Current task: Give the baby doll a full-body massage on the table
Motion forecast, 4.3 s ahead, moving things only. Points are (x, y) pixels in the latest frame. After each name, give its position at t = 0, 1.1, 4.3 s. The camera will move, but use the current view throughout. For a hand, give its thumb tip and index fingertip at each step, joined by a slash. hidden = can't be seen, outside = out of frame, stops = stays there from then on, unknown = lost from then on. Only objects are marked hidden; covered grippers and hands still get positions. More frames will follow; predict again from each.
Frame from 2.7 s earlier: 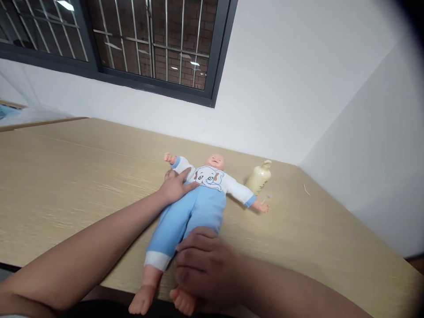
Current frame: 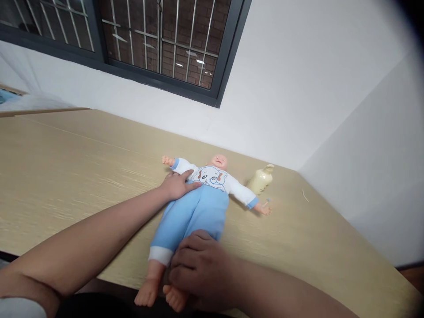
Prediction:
left hand: (200, 183)/(192, 170) (201, 180)/(186, 163) (197, 174)/(203, 183)
right hand: (172, 298)/(175, 281) (178, 296)/(181, 274) (220, 192)/(217, 194)

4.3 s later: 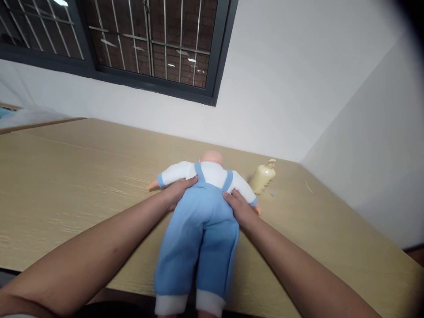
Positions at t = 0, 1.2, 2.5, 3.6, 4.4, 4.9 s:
left hand: (199, 175)/(206, 184) (208, 190)/(198, 170) stops
right hand: (224, 191)/(221, 193) (222, 196)/(227, 204) (206, 183)/(204, 185) (276, 191)/(279, 191) unknown

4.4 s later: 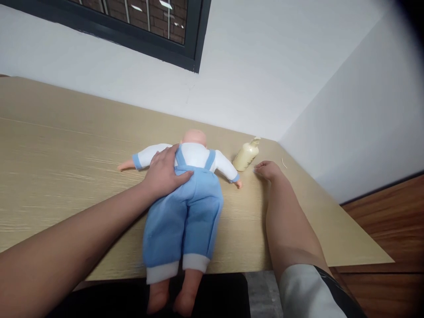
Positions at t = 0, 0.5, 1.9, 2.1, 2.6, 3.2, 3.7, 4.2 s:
baby doll in blue overalls: (189, 193) (189, 193) (188, 203) stops
left hand: (191, 170)/(180, 146) (191, 171)/(180, 147) (190, 172)/(193, 170) (191, 171)/(192, 174) (194, 172)/(195, 165) stops

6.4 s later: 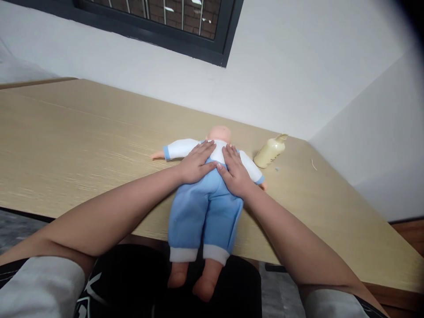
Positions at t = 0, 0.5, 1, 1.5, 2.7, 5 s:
left hand: (218, 163)/(217, 145) (216, 161)/(217, 146) (207, 161)/(212, 157) (200, 155)/(205, 152) (199, 144)/(200, 148) (189, 168)/(190, 168)
right hand: (217, 165)/(222, 147) (218, 165)/(220, 148) (235, 171)/(228, 162) (237, 165)/(229, 158) (238, 155)/(231, 150) (240, 181)/(238, 181)

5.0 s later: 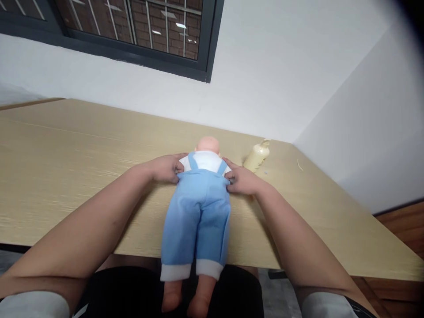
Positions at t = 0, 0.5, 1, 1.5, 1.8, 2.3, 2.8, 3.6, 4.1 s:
baby doll in blue overalls: (201, 196) (201, 190) (206, 195) (207, 193) (209, 191) stops
right hand: (229, 189)/(228, 189) (228, 179)/(222, 179) (223, 174)/(227, 179) (224, 164)/(228, 171) (228, 161)/(230, 168) (226, 166)/(227, 170) (212, 192)/(222, 189) (223, 189)/(231, 184) (222, 177)/(234, 186)

